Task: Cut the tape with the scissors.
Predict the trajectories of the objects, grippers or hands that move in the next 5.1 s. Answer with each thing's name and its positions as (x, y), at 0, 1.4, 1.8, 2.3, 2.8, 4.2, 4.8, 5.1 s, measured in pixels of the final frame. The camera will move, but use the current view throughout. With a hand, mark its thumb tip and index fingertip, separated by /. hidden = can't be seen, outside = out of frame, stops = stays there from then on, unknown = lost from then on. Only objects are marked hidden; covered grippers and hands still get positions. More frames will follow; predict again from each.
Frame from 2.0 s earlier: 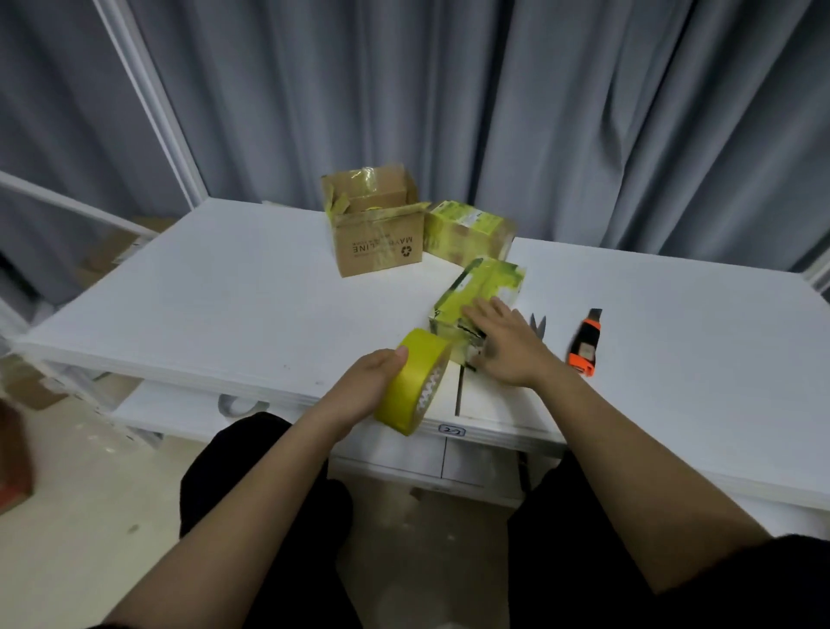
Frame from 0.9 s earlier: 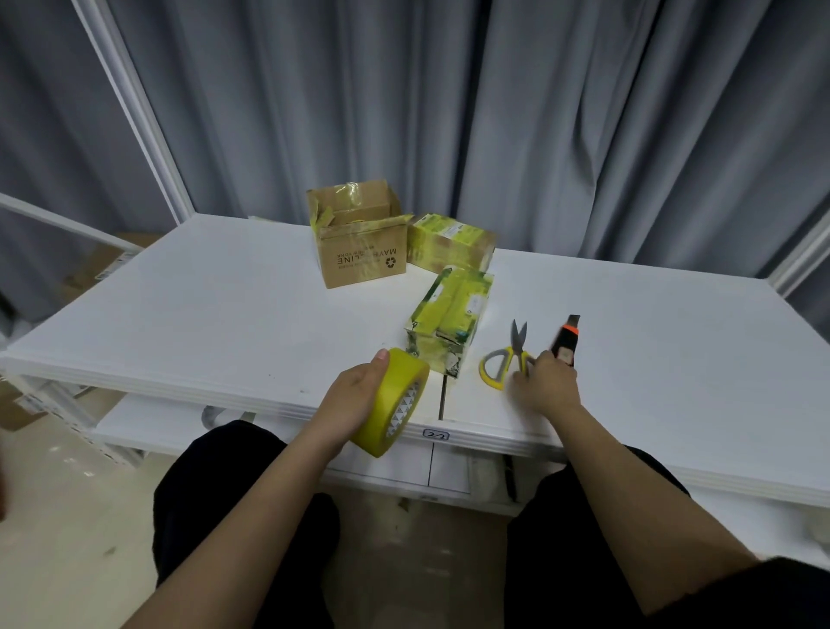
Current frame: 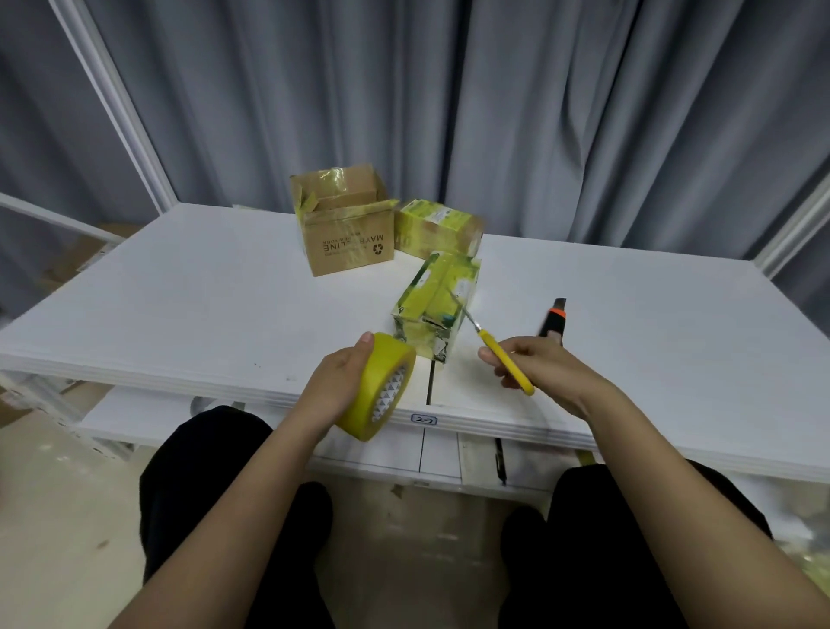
yellow tape roll: (379, 386) (377, 390) (354, 356) (316, 338) stops
yellow-handled scissors: (493, 346) (458, 369) (457, 370) stops
left hand: (367, 328)/(375, 355) (361, 336)/(373, 355) (341, 333)/(349, 362) (317, 344)/(321, 328) (396, 348)/(383, 292) (423, 339)/(430, 293) stops
right hand: (478, 351)/(486, 367) (439, 378)/(462, 384) (440, 385)/(470, 376) (469, 349)/(467, 335) (421, 324)/(420, 325) (429, 341)/(439, 305) (478, 345)/(467, 315) (472, 377)/(474, 363)

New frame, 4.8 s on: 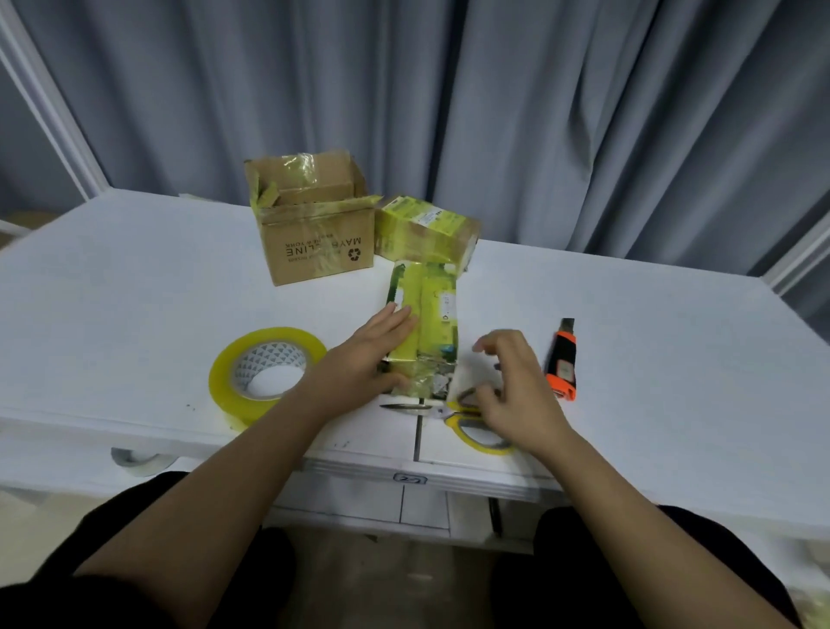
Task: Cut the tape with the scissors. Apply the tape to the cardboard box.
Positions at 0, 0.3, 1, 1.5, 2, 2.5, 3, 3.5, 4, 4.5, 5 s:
yellow tape roll: (267, 374) (267, 374) (267, 374) (293, 344) (348, 273) (351, 279) (342, 272) (345, 271) (353, 270) (349, 270) (351, 284)
yellow-handled scissors: (456, 418) (457, 422) (498, 364) (491, 357) (479, 345) stops
left hand: (406, 377)/(416, 312) (407, 373)/(416, 312) (382, 376)/(360, 303) (317, 382)/(302, 344) (368, 320)/(354, 275) (373, 325)/(359, 282) (370, 318)/(355, 282) (372, 324)/(356, 279) (376, 329)/(363, 288) (373, 332)/(360, 285) (384, 327)/(366, 289)
right hand: (481, 385)/(468, 345) (472, 424)/(472, 402) (498, 352)/(513, 381) (426, 329)/(410, 301) (394, 267)/(391, 249) (386, 272)/(380, 227) (387, 280)/(380, 244) (405, 267)/(425, 201) (405, 276)/(429, 194) (404, 271)/(412, 223) (395, 265)/(391, 257)

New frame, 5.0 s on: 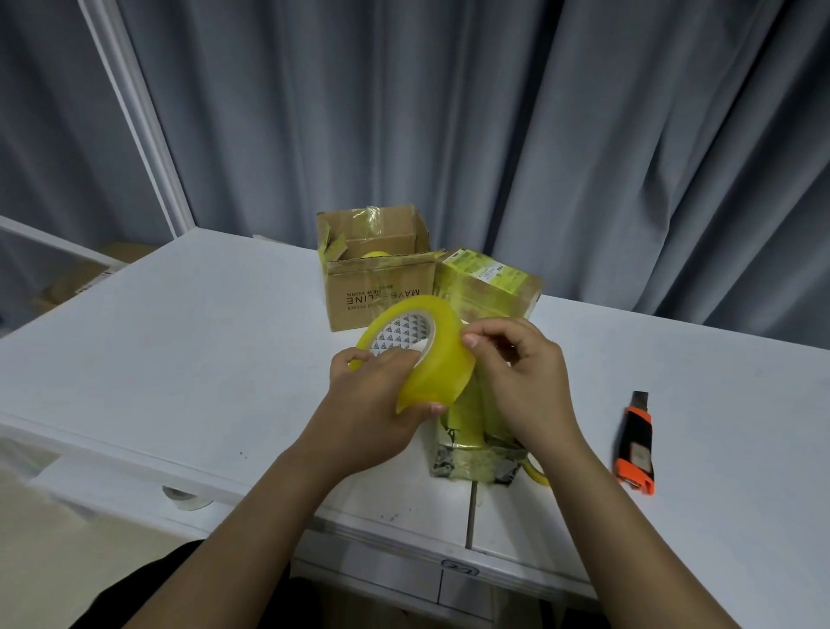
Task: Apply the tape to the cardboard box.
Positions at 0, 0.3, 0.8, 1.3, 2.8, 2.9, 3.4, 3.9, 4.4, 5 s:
yellow tape roll: (416, 351) (431, 382) (423, 345) (403, 329) (382, 392) (380, 398) (388, 406) (367, 398) stops
left hand: (448, 400)/(429, 355) (455, 385)/(416, 387) (409, 351)/(413, 356) (414, 299)/(376, 321) (409, 412)/(397, 357) (408, 415)/(393, 365) (413, 359)/(412, 359) (454, 374)/(404, 370) (457, 381)/(399, 371) (459, 385)/(402, 370)
right hand: (463, 335)/(461, 330) (461, 311)/(455, 307) (505, 284)/(500, 280) (542, 299)/(537, 294) (552, 337)/(553, 338) (552, 348)/(554, 350) (553, 381)/(552, 384) (547, 386)/(589, 361) (546, 387)/(585, 365) (536, 394)/(571, 373)

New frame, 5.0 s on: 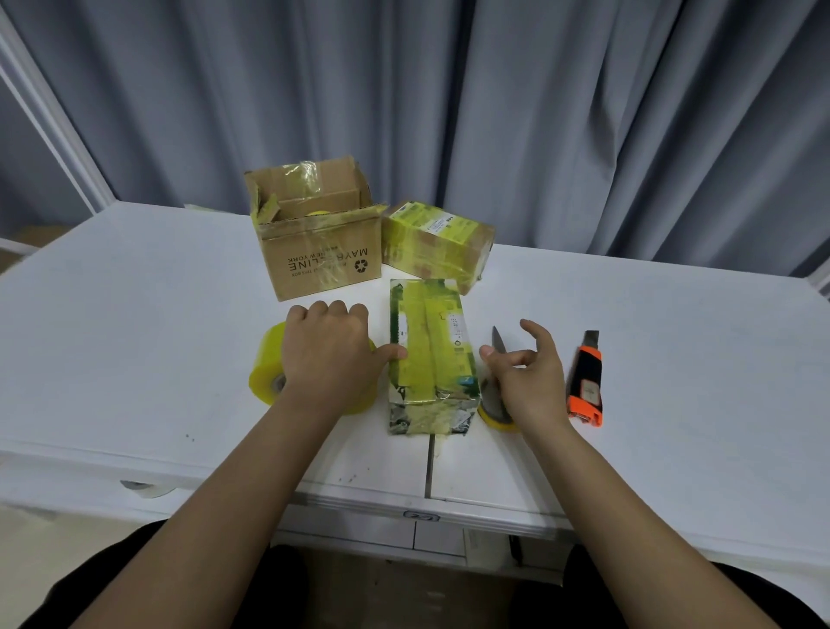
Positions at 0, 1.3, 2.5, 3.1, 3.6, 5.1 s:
yellow tape roll: (311, 368) (308, 372) (361, 383) (414, 399) (433, 389) (441, 428)
long green printed cardboard box: (432, 355) (417, 344) (350, 303) (369, 320) (358, 335) (344, 384)
left hand: (407, 342)/(348, 332) (399, 330)/(352, 330) (404, 349)/(377, 317) (361, 346)/(363, 293) (361, 348)/(352, 321) (375, 370)/(350, 328)
right hand: (487, 342)/(521, 318) (452, 338)/(450, 340) (430, 345)/(422, 361) (442, 355)/(435, 386) (414, 391)/(460, 341) (430, 405)/(427, 343)

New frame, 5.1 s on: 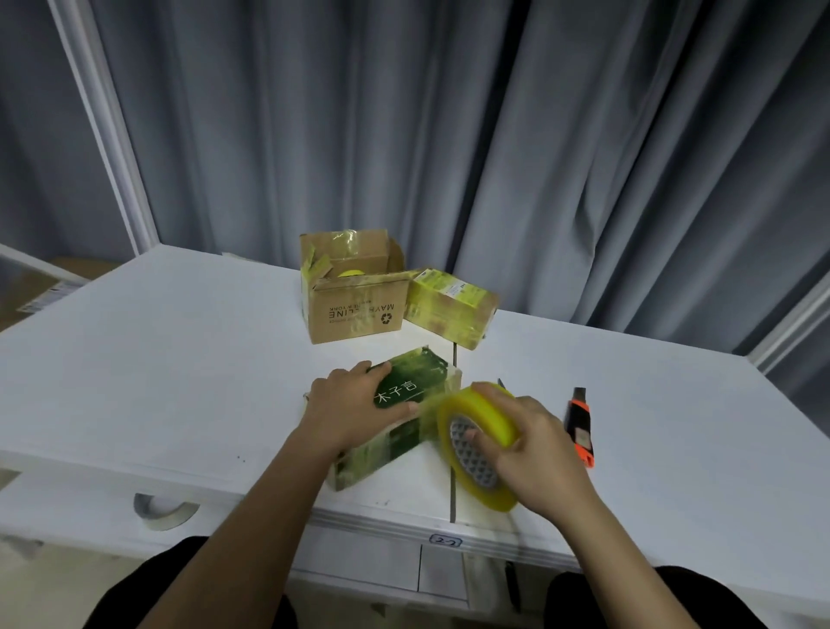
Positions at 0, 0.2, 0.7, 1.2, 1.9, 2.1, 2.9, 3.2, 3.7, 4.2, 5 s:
yellow tape roll: (479, 449) (475, 397) (426, 369) (476, 412) (463, 380) (438, 352) (470, 463) (470, 436) (428, 362) (454, 452) (452, 458)
long green printed cardboard box: (385, 415) (385, 450) (372, 425) (378, 426) (372, 411) (374, 395) (381, 399) (380, 424) (368, 403) (377, 398) (383, 381)
left hand: (418, 402)/(390, 368) (386, 353)/(376, 392) (416, 458)/(380, 381) (407, 436)/(374, 369) (382, 378)/(363, 387) (370, 362)/(364, 355) (400, 401)/(375, 350) (396, 385)/(379, 387) (391, 389)/(354, 357) (392, 408)/(354, 348) (440, 381)/(413, 377)
right hand: (470, 430)/(469, 381) (459, 374)/(490, 296) (416, 365)/(436, 304) (472, 397)/(475, 349) (448, 343)/(474, 292) (425, 344)/(455, 292) (459, 441)/(465, 399) (452, 412)/(470, 356) (419, 362)/(446, 307) (456, 469)/(457, 386) (481, 452)/(472, 394)

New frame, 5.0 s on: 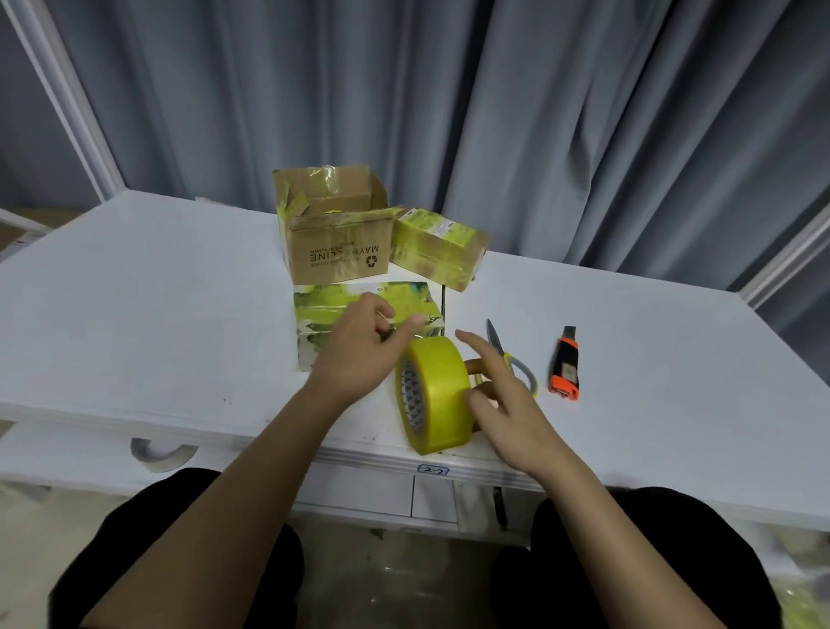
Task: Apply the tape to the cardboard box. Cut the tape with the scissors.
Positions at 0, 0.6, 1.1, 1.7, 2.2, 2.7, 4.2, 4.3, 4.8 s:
yellow tape roll: (433, 394) (416, 392) (361, 345) (345, 356) (345, 361) stops
long green printed cardboard box: (363, 322) (364, 324) (400, 295) (424, 295) (433, 302) stops
yellow-handled scissors: (508, 362) (508, 362) (508, 362) (508, 362) (501, 354) (510, 361) (444, 371) (438, 359) (432, 355)
left hand: (422, 319)/(395, 317) (409, 345)/(396, 352) (344, 291)/(359, 295) (356, 291)/(357, 314) (362, 295)/(356, 306) (356, 295)/(354, 299) (363, 302)/(361, 304) stops
right hand: (463, 388)/(454, 331) (430, 345)/(417, 303) (418, 331)/(410, 288) (435, 334)/(431, 294) (493, 366)/(507, 365) (498, 360)/(521, 377) (401, 363)/(401, 398) (395, 354)/(398, 387) (391, 369)/(420, 385)

